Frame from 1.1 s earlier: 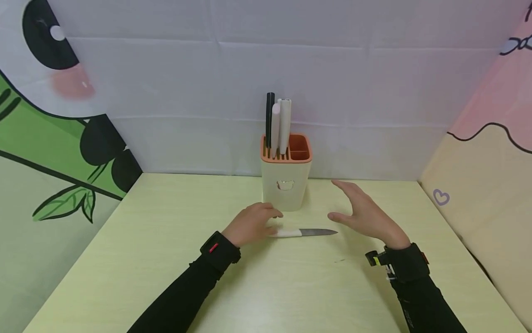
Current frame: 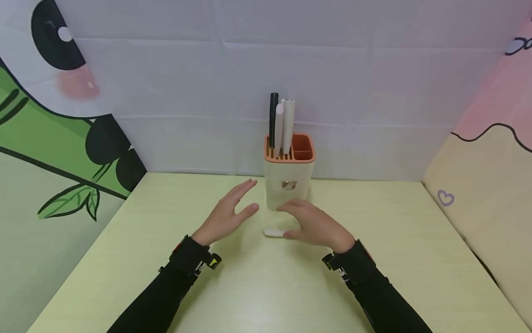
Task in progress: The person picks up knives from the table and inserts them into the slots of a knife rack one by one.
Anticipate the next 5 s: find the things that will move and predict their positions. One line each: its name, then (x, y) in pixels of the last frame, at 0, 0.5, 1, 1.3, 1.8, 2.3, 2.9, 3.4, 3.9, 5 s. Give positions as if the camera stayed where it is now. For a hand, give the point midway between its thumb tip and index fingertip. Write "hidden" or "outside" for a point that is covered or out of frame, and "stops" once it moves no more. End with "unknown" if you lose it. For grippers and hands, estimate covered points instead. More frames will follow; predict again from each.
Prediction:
small white-handled knife: (301, 233) (301, 233) (301, 233) (301, 233) (301, 233) (300, 227) (301, 211) (293, 200) (292, 195) (291, 195)
right hand: (273, 224) (271, 230) (275, 235) (276, 235) (276, 234) (277, 226) (280, 208) (280, 194) (283, 189) (282, 187)

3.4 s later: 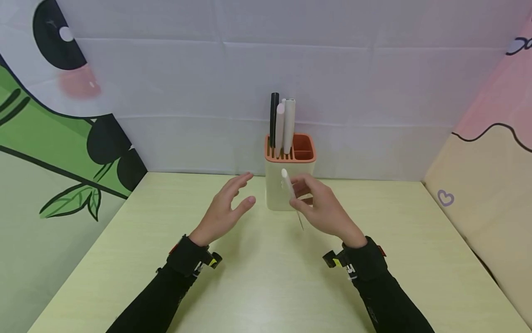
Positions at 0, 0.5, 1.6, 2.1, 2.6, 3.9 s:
small white-handled knife: (293, 199) (293, 194) (292, 194) (291, 194) (291, 194) (273, 151)
left hand: (246, 187) (247, 187) (279, 170) (288, 171) (287, 170) (269, 124)
right hand: (280, 193) (284, 188) (283, 186) (282, 186) (282, 185) (292, 170)

